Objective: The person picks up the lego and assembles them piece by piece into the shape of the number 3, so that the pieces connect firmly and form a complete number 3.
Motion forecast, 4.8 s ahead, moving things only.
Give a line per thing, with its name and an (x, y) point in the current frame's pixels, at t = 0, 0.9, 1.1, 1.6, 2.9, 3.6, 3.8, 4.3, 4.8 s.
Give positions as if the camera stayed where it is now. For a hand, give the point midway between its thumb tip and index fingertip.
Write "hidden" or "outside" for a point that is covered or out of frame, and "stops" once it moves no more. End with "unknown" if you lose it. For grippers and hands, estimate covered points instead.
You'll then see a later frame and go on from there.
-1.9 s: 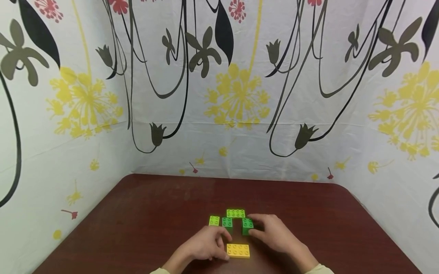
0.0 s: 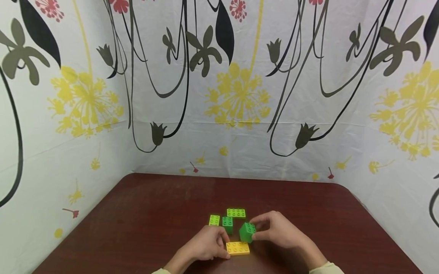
dark green square lego brick: (248, 232) (245, 238) (245, 239) stops
right hand: (253, 231) (252, 238) (252, 238) (252, 239) (249, 239) stops

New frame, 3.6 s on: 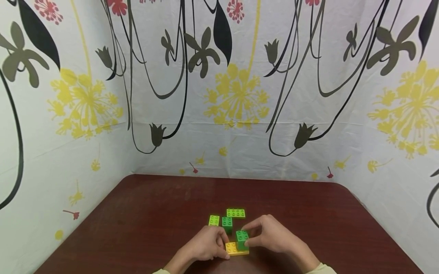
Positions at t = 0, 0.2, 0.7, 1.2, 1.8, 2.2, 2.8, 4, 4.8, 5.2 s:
left hand: (233, 253) (233, 253) (233, 252) (233, 252) (233, 251) (233, 251) (233, 252) (234, 247) (219, 227) (218, 228)

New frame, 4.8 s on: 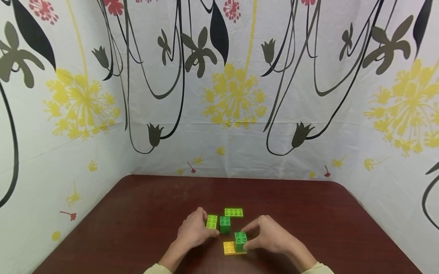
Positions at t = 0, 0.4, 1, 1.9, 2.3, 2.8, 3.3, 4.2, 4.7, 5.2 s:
lime green rectangular lego brick: (212, 222) (212, 222) (211, 222) (213, 213) (219, 212) (224, 215) (229, 221) (231, 228) (233, 232) (233, 233)
left hand: (217, 227) (216, 227) (210, 232) (214, 220) (220, 220) (225, 223) (228, 226) (231, 231) (232, 235) (231, 237)

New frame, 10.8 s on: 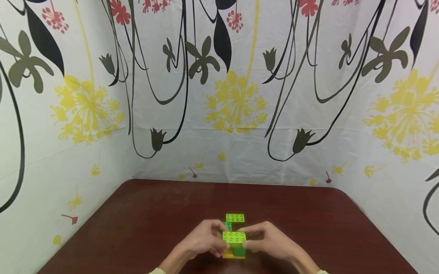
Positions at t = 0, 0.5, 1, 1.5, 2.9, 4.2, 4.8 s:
left hand: (234, 240) (234, 240) (234, 240) (228, 228) (229, 229) (229, 225) (230, 220)

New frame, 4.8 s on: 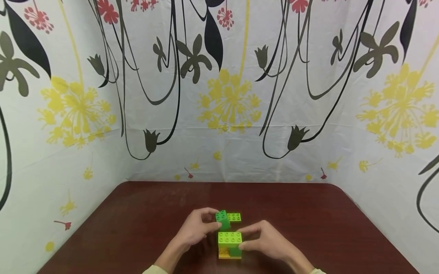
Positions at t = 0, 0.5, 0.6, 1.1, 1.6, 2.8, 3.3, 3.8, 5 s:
dark green square lego brick: (223, 220) (225, 220) (226, 221) (228, 222) (230, 224) (232, 230) stops
left hand: (226, 219) (227, 220) (228, 220) (230, 223) (231, 224) (233, 231) (235, 230) (237, 231) (239, 234)
right hand: (241, 239) (241, 239) (240, 240) (241, 240) (240, 239) (240, 241) (240, 240) (240, 241) (241, 226)

